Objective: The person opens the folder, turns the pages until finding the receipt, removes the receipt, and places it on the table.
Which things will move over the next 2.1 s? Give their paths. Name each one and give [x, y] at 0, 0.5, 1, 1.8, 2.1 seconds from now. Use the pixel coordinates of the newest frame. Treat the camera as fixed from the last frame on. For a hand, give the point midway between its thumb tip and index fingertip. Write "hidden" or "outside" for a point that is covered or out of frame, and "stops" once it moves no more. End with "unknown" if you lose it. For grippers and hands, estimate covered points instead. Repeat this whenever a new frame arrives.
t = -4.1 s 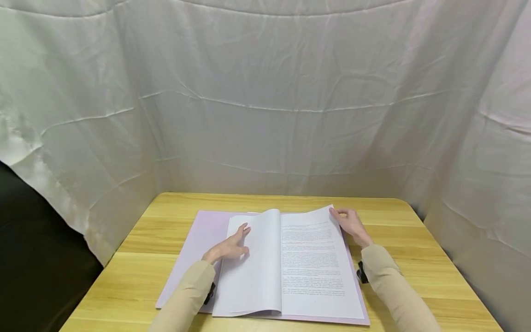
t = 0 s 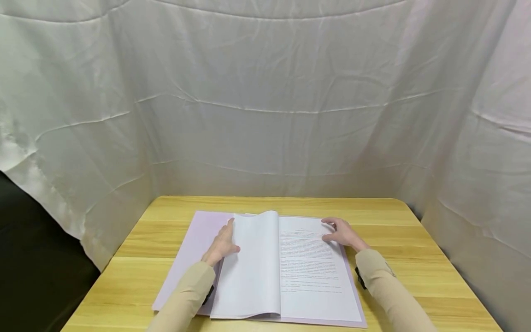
left hand: [237, 233] [240, 236] [247, 238] [257, 240] [257, 240]

